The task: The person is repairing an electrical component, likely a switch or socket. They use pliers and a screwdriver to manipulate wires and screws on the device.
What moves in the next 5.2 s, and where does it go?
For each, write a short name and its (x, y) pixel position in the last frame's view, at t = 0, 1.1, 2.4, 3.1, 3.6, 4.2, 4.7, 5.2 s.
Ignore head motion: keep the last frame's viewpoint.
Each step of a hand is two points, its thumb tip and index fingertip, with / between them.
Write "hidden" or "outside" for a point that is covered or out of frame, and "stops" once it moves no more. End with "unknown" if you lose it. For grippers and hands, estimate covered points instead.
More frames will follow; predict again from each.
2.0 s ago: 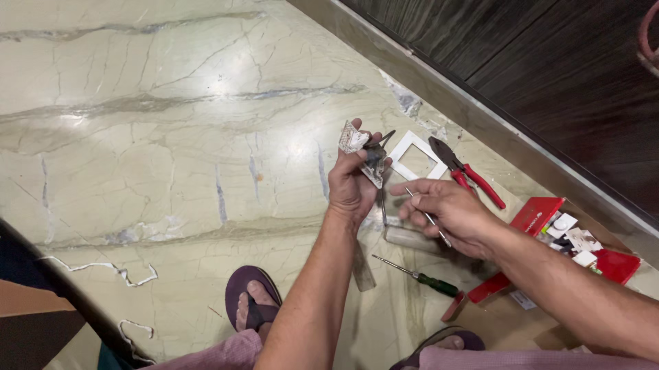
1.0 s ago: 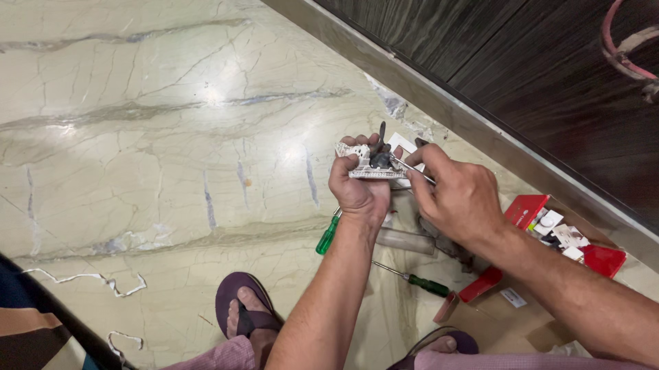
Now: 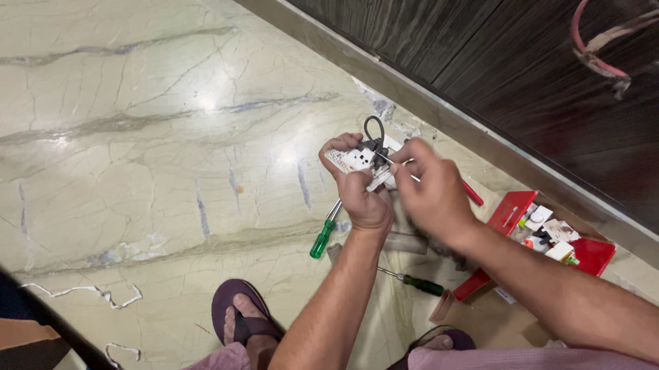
white switch plate with black wire loop: (364, 162) (364, 164) (368, 165) (372, 170) (366, 162) (387, 161) (379, 148) (386, 157)
thin metal screwdriver shaft: (395, 165) (394, 154) (396, 156) (394, 162) (393, 161) (402, 157) (409, 154) (414, 158)
left hand: (365, 176)/(344, 140) (389, 193)/(351, 155) (389, 185)/(351, 155) (394, 189)/(356, 161) (384, 183)/(351, 149) (404, 184)/(374, 138) (371, 161)/(356, 86) (382, 184)/(369, 102)
right hand: (397, 168)/(400, 163) (393, 162)/(399, 182) (400, 161)/(394, 164) (405, 161)/(406, 171) (401, 165)/(400, 161) (413, 157)/(416, 166) (417, 159)/(411, 154) (428, 157)/(423, 161)

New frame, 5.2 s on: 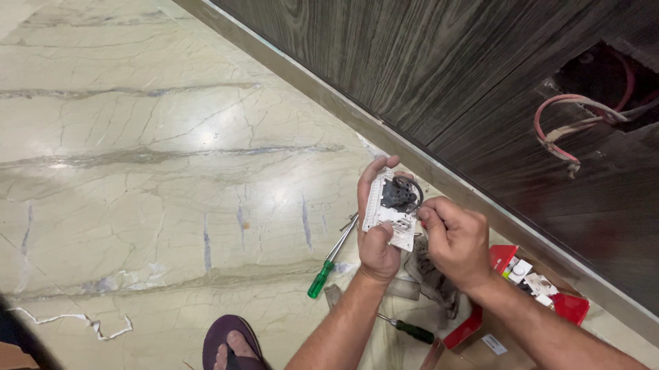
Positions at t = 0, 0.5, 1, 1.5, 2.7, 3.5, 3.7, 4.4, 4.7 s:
white switch plate with black wire loop: (393, 206) (382, 206) (380, 211) (385, 213) (357, 203) (340, 201) (333, 200) (335, 204) (342, 203)
thin metal screwdriver shaft: (416, 210) (406, 209) (406, 210) (406, 211) (393, 203) (383, 231) (383, 230) (393, 236) (393, 236)
thin metal screwdriver shaft: hidden hidden hidden hidden hidden (362, 250) (362, 250) (367, 260) (386, 204)
left hand: (389, 228)/(381, 160) (380, 225)/(371, 163) (377, 225)/(375, 167) (380, 231)/(378, 170) (343, 206)/(350, 163) (313, 204)/(341, 167) (304, 202)/(332, 165) (308, 205)/(335, 169) (315, 203)/(341, 167)
right hand: (427, 209)/(423, 213) (413, 214)/(414, 211) (408, 210)/(408, 221) (415, 212)/(414, 220) (409, 206)/(405, 223) (409, 243)/(411, 235) (408, 245)/(406, 235) (376, 260)/(376, 253) (397, 217)/(394, 206)

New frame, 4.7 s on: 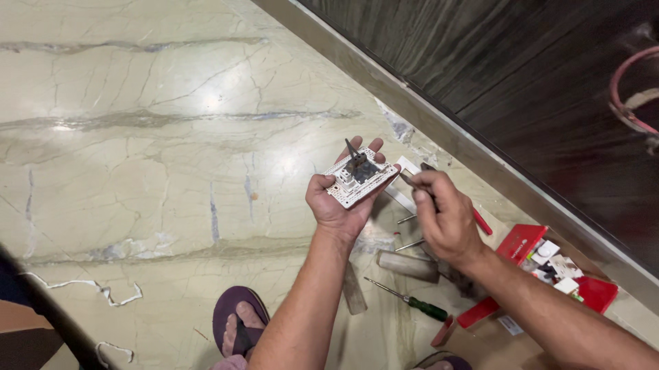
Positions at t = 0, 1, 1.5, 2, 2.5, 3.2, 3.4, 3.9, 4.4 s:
white switch plate with black wire loop: (358, 177) (386, 182) (392, 185) (393, 184) (396, 188) (387, 176) (393, 178) (417, 193) (425, 203)
thin metal screwdriver shaft: (408, 179) (407, 188) (413, 186) (416, 182) (419, 186) (422, 184) (456, 188) (433, 188) hidden
left hand: (330, 177)/(358, 137) (362, 186)/(388, 137) (380, 196)/(391, 138) (386, 199)/(388, 136) (388, 203)/(396, 135) (393, 199)/(390, 128) (401, 201)/(392, 126) (419, 222)/(425, 138) (430, 226)/(440, 152)
right hand: (420, 193)/(416, 181) (410, 197)/(415, 192) (421, 192)/(419, 200) (420, 190)/(423, 189) (422, 189)/(425, 192) (432, 186)/(428, 201) (452, 186)/(456, 187) (430, 188)/(430, 179) (435, 199)/(437, 189)

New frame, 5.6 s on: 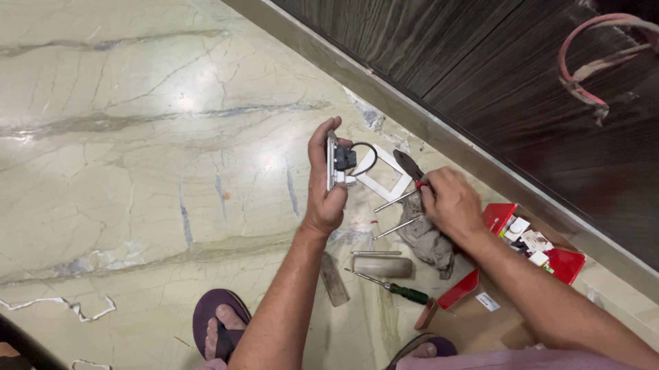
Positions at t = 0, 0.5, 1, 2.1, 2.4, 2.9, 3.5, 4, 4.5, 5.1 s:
white switch plate with black wire loop: (338, 162) (346, 163) (370, 154) (412, 168) (418, 173) (430, 186) (395, 166) (395, 170) (416, 187) (442, 209)
red-handled pliers: (418, 179) (441, 187) (474, 181) (506, 167) (512, 174) (534, 194) (527, 206) (512, 220) (505, 241) (540, 247)
left hand: (343, 190)/(332, 122) (352, 191)/(341, 120) (371, 184)/(365, 107) (403, 207)/(435, 115) (405, 216)/(447, 125) (415, 226)/(460, 143) (385, 201)/(416, 116) (391, 211)/(403, 126) (407, 225)/(436, 148) (436, 248)/(482, 199)
right hand: (422, 193)/(426, 184) (441, 201)/(434, 195) (482, 225)/(464, 210) (550, 195)/(532, 156) (556, 197)/(558, 164) (586, 180)/(586, 165) (542, 247)/(571, 263) (560, 293)/(528, 273) (557, 302)/(527, 293) (606, 292)/(574, 294)

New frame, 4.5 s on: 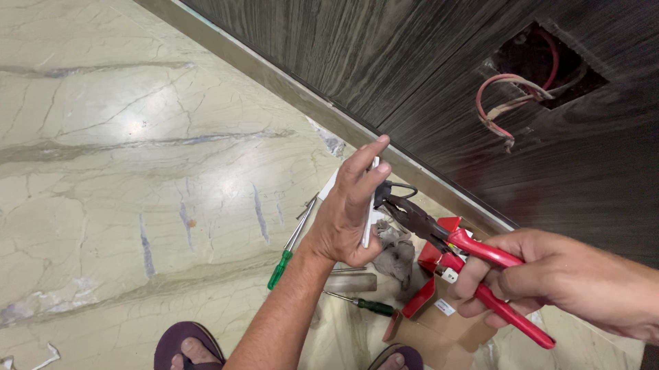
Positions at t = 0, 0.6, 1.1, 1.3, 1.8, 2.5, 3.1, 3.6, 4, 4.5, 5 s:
white switch plate with black wire loop: (374, 200) (398, 218) (385, 212) (371, 191) (380, 191) (384, 195) (386, 200) (384, 202) (387, 206) (358, 187) (374, 173)
red-handled pliers: (451, 244) (479, 246) (467, 239) (477, 230) (467, 207) (465, 201) (447, 206) (441, 207) (444, 207) (475, 227) (465, 221)
left hand: (369, 236)/(388, 166) (395, 254)/(428, 207) (377, 244)/(403, 184) (368, 226)/(376, 145) (374, 228)/(386, 145) (375, 236)/(399, 152) (383, 236)/(404, 152) (384, 233)/(396, 162) (384, 234)/(400, 167) (356, 212)/(365, 150) (365, 202)/(380, 134)
right hand: (493, 290)/(471, 286) (526, 277)/(506, 282) (512, 275)/(497, 281) (530, 263)/(508, 234) (510, 231)/(507, 186) (520, 225)/(509, 178) (499, 236)/(490, 186) (466, 231)/(482, 211) (488, 204)/(508, 201) (519, 236)/(513, 199) (505, 246)/(505, 230)

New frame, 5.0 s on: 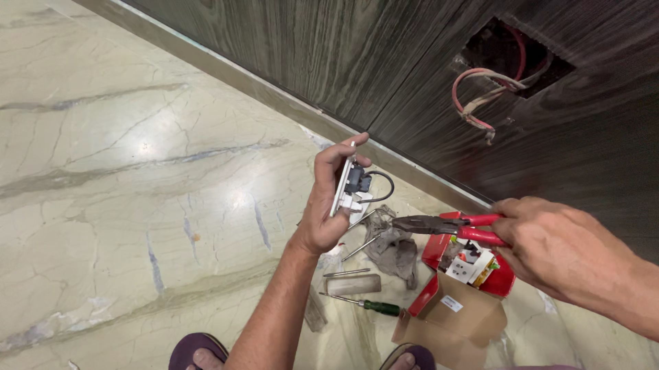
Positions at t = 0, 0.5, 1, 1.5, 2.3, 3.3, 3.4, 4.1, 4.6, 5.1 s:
white switch plate with black wire loop: (350, 185) (345, 170) (360, 181) (353, 177) (345, 181) (309, 181) (309, 182) (299, 183) stops
red-handled pliers: (457, 225) (454, 204) (405, 154) (397, 146) (390, 146) (397, 183) (396, 195) (373, 270) stops
left hand: (344, 214)/(351, 146) (344, 194)/(343, 130) (370, 213)/(364, 145) (332, 202)/(363, 128) (321, 199)/(355, 132) (276, 199)/(306, 125) (275, 200)/(305, 127) (271, 196)/(300, 136) stops
right hand: (499, 249)/(499, 232) (458, 227)/(457, 215) (405, 181)/(405, 169) (391, 180)/(390, 165) (387, 179)/(386, 165) (400, 201)/(402, 207) (398, 213)/(406, 222) (393, 284)/(389, 270) (367, 307)/(376, 297) (388, 310)/(377, 297)

